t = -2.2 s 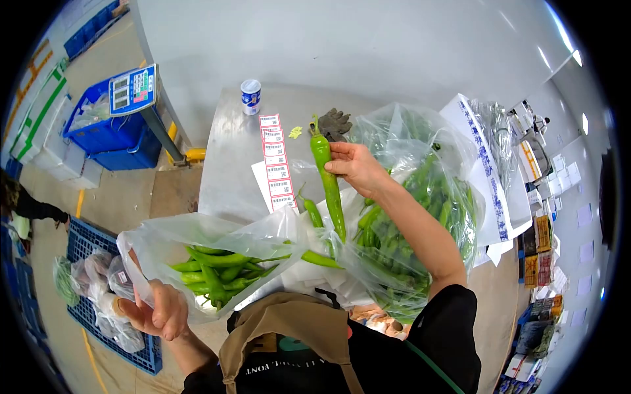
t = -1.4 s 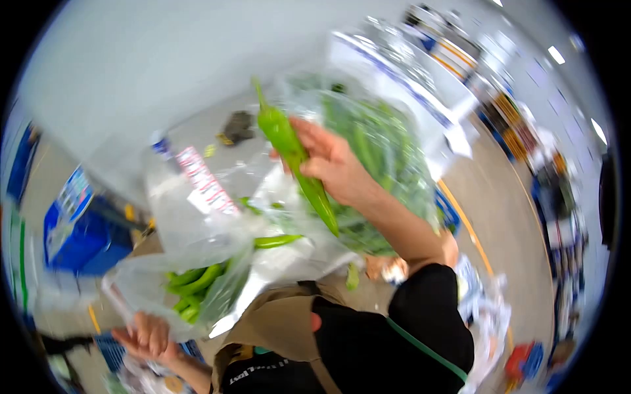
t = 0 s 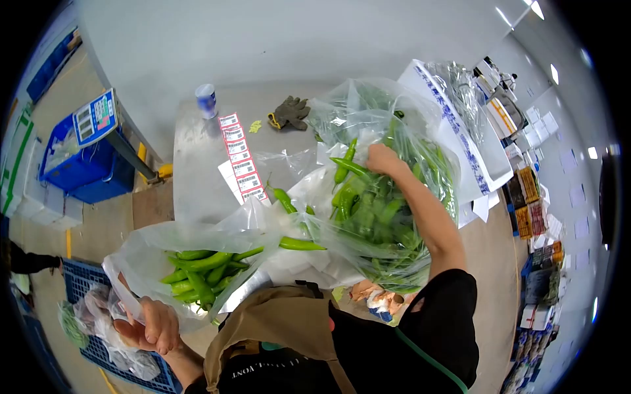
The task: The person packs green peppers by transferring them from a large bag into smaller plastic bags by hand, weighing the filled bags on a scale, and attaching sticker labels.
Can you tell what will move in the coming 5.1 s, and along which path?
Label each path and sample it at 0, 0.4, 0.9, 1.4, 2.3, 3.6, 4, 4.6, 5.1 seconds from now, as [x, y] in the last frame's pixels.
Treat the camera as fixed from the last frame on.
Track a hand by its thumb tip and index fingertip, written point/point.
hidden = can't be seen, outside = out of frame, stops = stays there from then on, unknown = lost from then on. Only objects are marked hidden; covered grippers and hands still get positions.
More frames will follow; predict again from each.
small clear plastic bag of peppers: [192, 268] [192, 257] [170, 254] [168, 269] [155, 297] [167, 283] [138, 304] [170, 268] [174, 260]
handful of green peppers: hidden hidden hidden hidden [337, 182] [337, 109] [198, 251] hidden hidden
left hand: [114, 319]/[122, 267] [117, 291]/[135, 240] [108, 295]/[118, 263] [110, 312]/[116, 261] [114, 323]/[110, 275] [111, 315]/[110, 267] [90, 331]/[94, 277] [94, 334]/[100, 273] [94, 324]/[97, 268]
right hand: [370, 162]/[373, 158] [367, 195]/[358, 171] [352, 201]/[330, 196] [349, 198]/[329, 196] [331, 198]/[321, 188] [330, 102]/[322, 89] [189, 271]/[167, 245] [305, 162]/[298, 159] [340, 170]/[333, 164]

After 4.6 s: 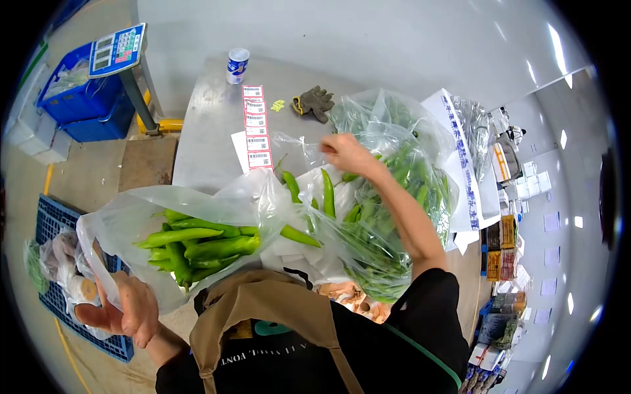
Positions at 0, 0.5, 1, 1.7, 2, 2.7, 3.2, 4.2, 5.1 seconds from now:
pair of green peppers: hidden [358, 167] [351, 165] [338, 129] [186, 255] hidden hidden hidden hidden
handful of green peppers: hidden hidden hidden hidden hidden [327, 207] [315, 203] [301, 185] [200, 235]
left hand: [77, 309]/[95, 230] [77, 295]/[92, 223] [78, 300]/[94, 230] [76, 297]/[89, 233] [71, 301]/[89, 248] [87, 298]/[98, 231] [89, 301]/[100, 245] [91, 296]/[103, 233] [122, 316]/[123, 232]
right hand: [333, 156]/[326, 150] [352, 171]/[346, 164] [356, 164]/[353, 159] [331, 129]/[332, 120] [223, 230]/[218, 215] [316, 213]/[316, 207] [305, 208]/[317, 203] [288, 184]/[294, 183] [230, 260]/[210, 232]

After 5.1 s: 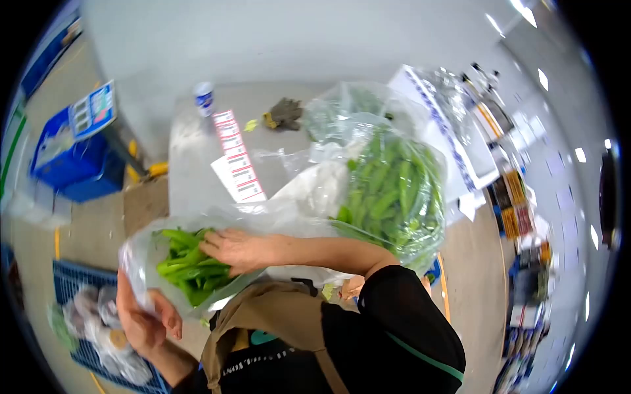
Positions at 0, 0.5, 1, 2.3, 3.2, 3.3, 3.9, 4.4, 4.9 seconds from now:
small clear plastic bag of peppers: [192, 264] [227, 253] stops
large clear plastic bag of peppers: [389, 195] [389, 195] [388, 198] [369, 172] [369, 167] [370, 171] [362, 172] stops
handful of green peppers: hidden hidden hidden hidden hidden hidden [304, 174] [304, 152] [300, 208]
left hand: [129, 320]/[126, 257] [281, 181]/[277, 169] [363, 225]/[348, 213] [335, 187]/[325, 190] [350, 115]/[339, 104] [333, 122]/[324, 113] [315, 195]/[314, 179] [320, 158]/[317, 153] [304, 260]/[302, 244]
right hand: [228, 272]/[205, 250] [452, 200]/[453, 203] [433, 193]/[427, 201] [446, 96]/[447, 108] [355, 172]/[361, 170] [360, 179]/[369, 170] [332, 210]/[343, 172] [328, 206]/[339, 174] [325, 202]/[327, 180]

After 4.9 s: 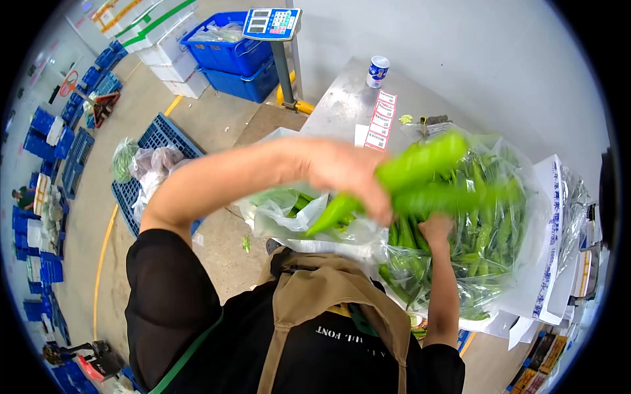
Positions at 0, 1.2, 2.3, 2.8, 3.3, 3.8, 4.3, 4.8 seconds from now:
small clear plastic bag of peppers: [301, 212] [271, 186] [263, 186] [281, 180] [287, 182] [284, 176] [274, 170] [263, 170]
handful of green peppers: [414, 182] [277, 183] hidden hidden hidden hidden hidden hidden
handful of green peppers: hidden hidden hidden hidden [401, 224] [408, 217] [404, 208] [435, 154]
left hand: [386, 226]/[392, 218] [209, 194]/[204, 184] [197, 189]/[174, 194] [181, 159]/[171, 169] [199, 164]/[187, 171] [197, 161]/[190, 169] [204, 167]/[201, 161] [197, 149]/[203, 134]
right hand: [424, 225]/[439, 207] [289, 207]/[277, 168] [292, 219]/[292, 205] [384, 196]/[396, 180] [389, 221]/[421, 197] [403, 213]/[430, 190] [395, 209]/[426, 185] [427, 157]/[483, 104]

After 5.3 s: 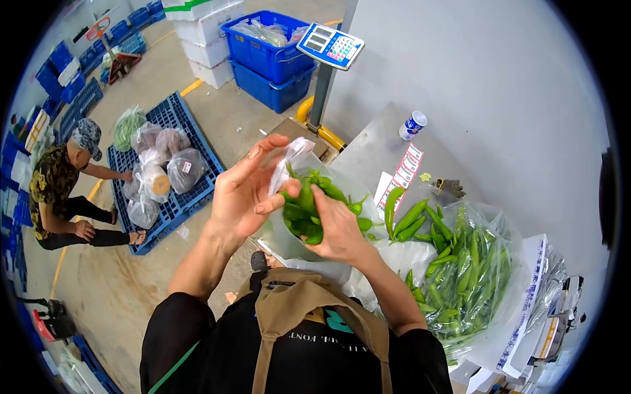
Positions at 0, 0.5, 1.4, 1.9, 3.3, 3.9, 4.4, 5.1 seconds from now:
small clear plastic bag of peppers: [315, 205] [327, 210] [266, 120] [276, 143] [301, 148] [301, 148] [301, 148] [286, 149]
curved green pepper: [391, 209] [391, 209] [391, 209] hidden [396, 200] [402, 211] [399, 249] [295, 164]
bunch of long green peppers: [412, 221] [412, 221] [412, 221] hidden [417, 214] [426, 221] [399, 254] [299, 169]
left hand: [257, 149]/[285, 144] [282, 139]/[305, 141] [172, 58]/[181, 60] [239, 123]/[243, 126] [395, 216]/[385, 212] [399, 221]/[392, 224] [387, 258]/[378, 254] [258, 142]/[256, 146]
right hand: [305, 239]/[315, 188] [266, 203]/[275, 169] [290, 92]/[306, 86] [313, 142]/[315, 142] [410, 223]/[421, 218] [420, 216]/[431, 212] [400, 250]/[404, 241] [296, 153]/[288, 160]

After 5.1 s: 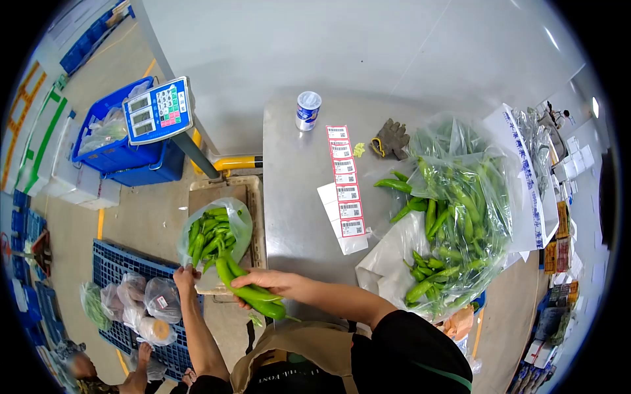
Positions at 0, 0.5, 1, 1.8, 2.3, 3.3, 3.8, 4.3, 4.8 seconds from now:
curved green pepper: [242, 288] [226, 275] [228, 272] [406, 257] [403, 249] [401, 250] [396, 250] [391, 244] [406, 234]
bunch of long green peppers: [249, 291] [232, 285] [233, 285] [413, 267] [399, 271] [389, 272] [387, 272] [383, 265] [386, 258]
strip of red-bordered barcode labels: [346, 180] [346, 180] [346, 180] [346, 180] [346, 180] [347, 175] [344, 165] [343, 169] [335, 171]
left hand: [190, 264]/[193, 267] [175, 259]/[181, 258] [178, 260]/[178, 258] [218, 244]/[216, 243] [326, 239]/[323, 237] [337, 169]/[336, 172] [331, 168]/[323, 173] [335, 230]/[324, 226] [344, 227]/[339, 224]
right hand: [233, 284]/[232, 289] [209, 275]/[211, 284] [215, 274]/[216, 282] [416, 250]/[405, 236] [411, 250]/[396, 238] [403, 258]/[388, 244] [400, 256]/[386, 242] [395, 251]/[380, 235] [402, 249]/[389, 232]

